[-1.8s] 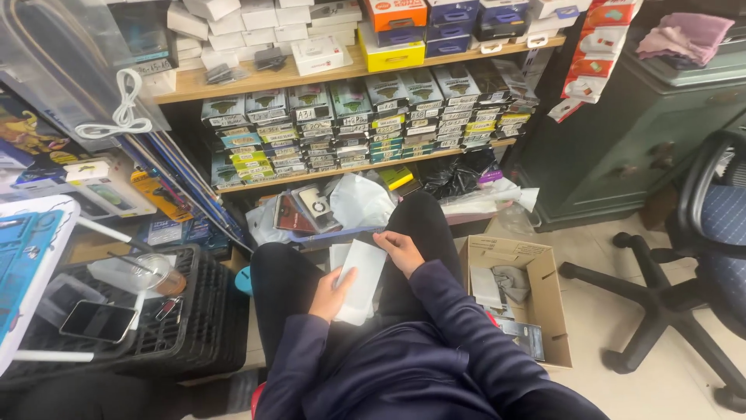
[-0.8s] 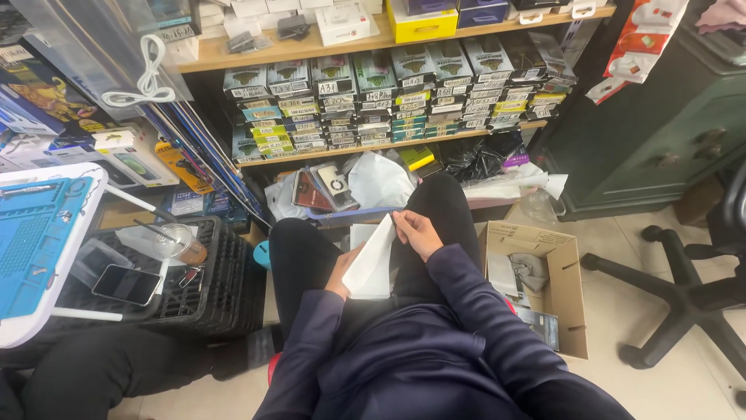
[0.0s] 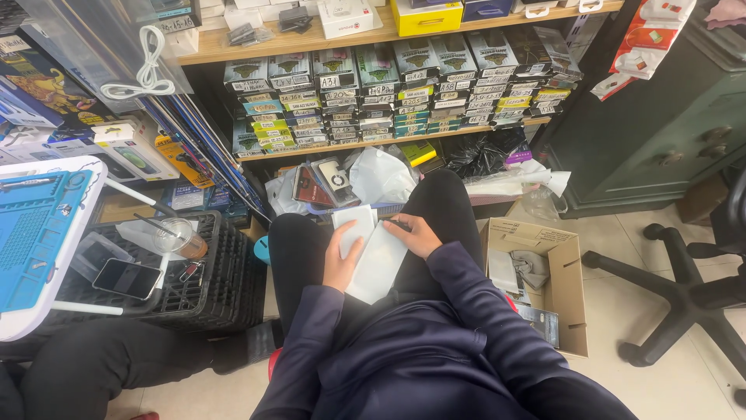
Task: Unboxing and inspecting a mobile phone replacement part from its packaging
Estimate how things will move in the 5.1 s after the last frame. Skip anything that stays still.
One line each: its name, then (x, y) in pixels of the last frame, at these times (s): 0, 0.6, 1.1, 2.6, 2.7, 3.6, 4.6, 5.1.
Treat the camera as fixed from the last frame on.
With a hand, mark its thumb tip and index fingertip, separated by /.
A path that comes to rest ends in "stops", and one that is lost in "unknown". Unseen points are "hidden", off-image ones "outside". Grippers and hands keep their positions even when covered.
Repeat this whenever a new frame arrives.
stack of white paper sleeves: (353, 233) (335, 244) (346, 254) (357, 244) (359, 247) (364, 247) (354, 261) (356, 261)
white paper sleeve: (378, 264) (398, 248) (392, 263) (385, 244) (383, 248) (377, 255) (361, 268) (363, 268)
black screen protector with gold logo: hidden hidden hidden hidden hidden (404, 198) (378, 218) (379, 220)
left hand: (361, 238)/(354, 221) (325, 246)/(348, 243) (361, 242)/(381, 254) (353, 234)/(341, 213) (354, 230)/(355, 219) (372, 249)/(377, 250) (355, 239)/(358, 244) (355, 239)/(360, 246)
right hand: (382, 223)/(384, 231) (401, 199)/(391, 209) (386, 214)/(382, 224) (404, 207)/(401, 214) (401, 206)/(399, 213) (418, 193)/(409, 190) (385, 218)/(378, 197) (391, 210)/(390, 186)

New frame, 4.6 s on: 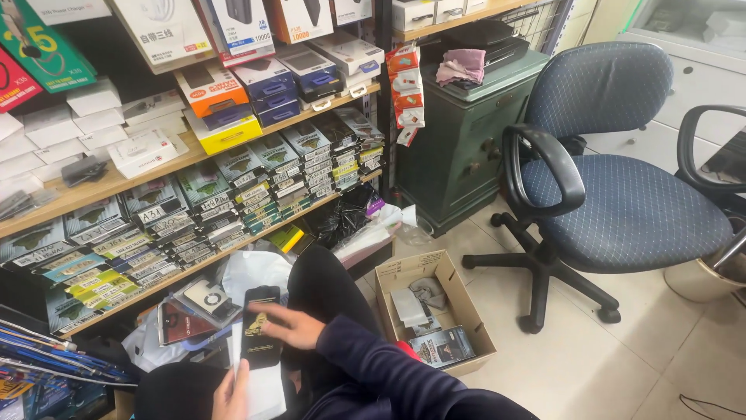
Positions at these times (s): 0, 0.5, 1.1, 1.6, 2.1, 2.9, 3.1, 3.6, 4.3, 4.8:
left hand: (245, 361)/(254, 363) (246, 361)/(256, 364) (243, 359)/(254, 360) (236, 361)/(246, 359) (232, 362)/(240, 361) (236, 363)/(248, 360) (243, 360)/(259, 359) (241, 359)/(256, 365) (253, 354)/(260, 349) (252, 355)/(260, 349)
right hand: (263, 327)/(250, 308) (269, 314)/(262, 289) (271, 313)/(268, 287) (262, 335)/(247, 318) (262, 360)/(248, 369) (263, 337)/(251, 329) (268, 315)/(267, 286) (261, 342)/(246, 329) (267, 319)/(263, 294) (260, 327)/(253, 307)

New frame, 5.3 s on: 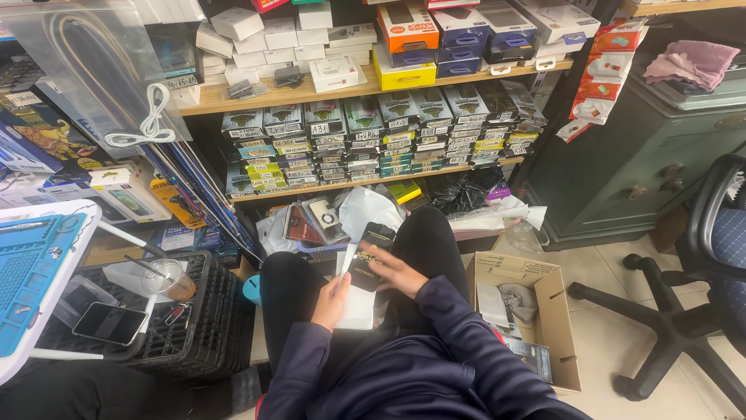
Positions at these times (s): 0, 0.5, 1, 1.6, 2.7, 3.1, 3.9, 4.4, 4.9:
black screen protector with gold logo: (371, 257) (359, 248) (367, 252) (370, 254) (365, 252) (375, 259) stops
right hand: (367, 260)/(360, 244) (361, 287)/(350, 285) (377, 250)/(378, 229) (384, 243)/(385, 226) (361, 288)/(350, 271) (379, 248)/(382, 226) (362, 273)/(354, 253) (374, 250)/(379, 227) (377, 250)/(380, 228)

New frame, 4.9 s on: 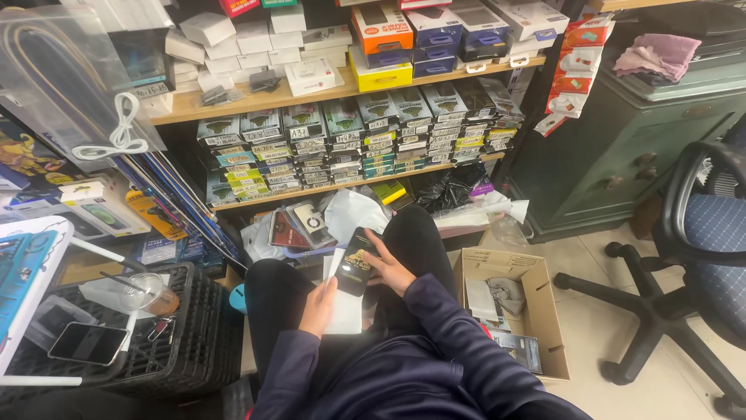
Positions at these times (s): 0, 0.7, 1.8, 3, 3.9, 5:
stack of white paper sleeves: (338, 303) (337, 301) (335, 302) (340, 303) (338, 303) (332, 276)
black screen protector with gold logo: (358, 261) (354, 258) (347, 254) (360, 262) (359, 260) (376, 237)
right hand: (363, 253)/(365, 231) (369, 248)/(370, 228) (348, 275)/(338, 259) (361, 253)/(360, 231) (365, 250)/(371, 234) (383, 240)/(380, 240)

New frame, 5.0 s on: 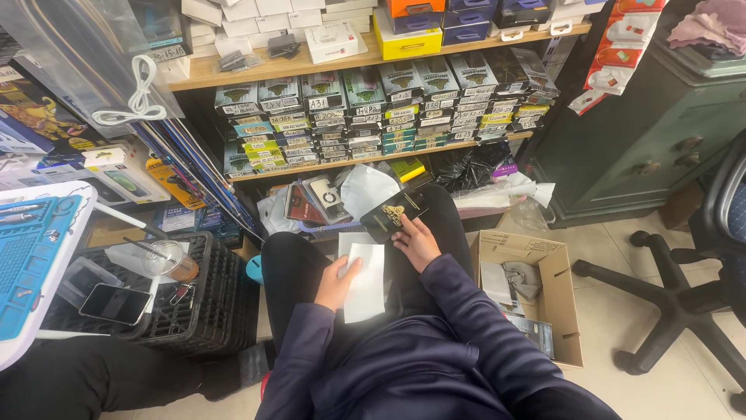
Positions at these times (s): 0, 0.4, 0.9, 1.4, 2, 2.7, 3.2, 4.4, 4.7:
stack of white paper sleeves: (349, 252) (347, 251) (348, 250) (350, 250) (347, 248) (344, 248) (349, 268) stops
white paper sleeve: (365, 282) (364, 281) (366, 283) (368, 282) (364, 282) (355, 284) (449, 202) hidden hidden
black screen protector with gold logo: (394, 215) (389, 214) (386, 217) (382, 225) (372, 233) hidden hidden hidden hidden
left hand: (363, 259)/(363, 259) (361, 257)/(361, 260) (361, 258)/(362, 258) (360, 259)/(364, 261) (360, 258)/(362, 258) (353, 253)/(356, 257) (341, 253)/(359, 262) (346, 265)/(353, 252) (352, 266)/(355, 251)
right hand: (401, 218)/(397, 218) (395, 219)/(390, 220) (394, 219)/(389, 223) (386, 221)/(384, 228) (376, 241)/(376, 219) (370, 258)/(366, 250) (482, 197)/(481, 201) (453, 202)/(454, 195) (377, 236)/(376, 232)

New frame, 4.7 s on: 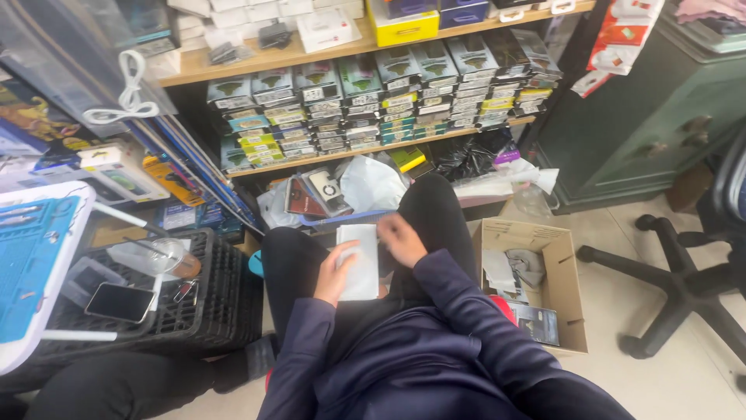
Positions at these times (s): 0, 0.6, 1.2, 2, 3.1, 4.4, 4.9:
white paper sleeve: hidden (367, 254) (366, 268) (368, 267) (362, 263) (362, 271) (366, 274)
black screen protector with gold logo: hidden hidden hidden (378, 219) (398, 198) (362, 213) (371, 219)
left hand: (356, 258)/(358, 243) (359, 250)/(347, 232) (367, 256)/(370, 260) (365, 254)/(371, 259) (358, 249)/(363, 248) (348, 239)/(351, 235) (353, 237)/(357, 237)
right hand: (379, 226)/(378, 223) (380, 229)/(381, 217) (374, 233)/(379, 240) (377, 224)/(379, 232) (413, 184)/(401, 172) (363, 249)/(350, 242) (373, 220)/(368, 200)

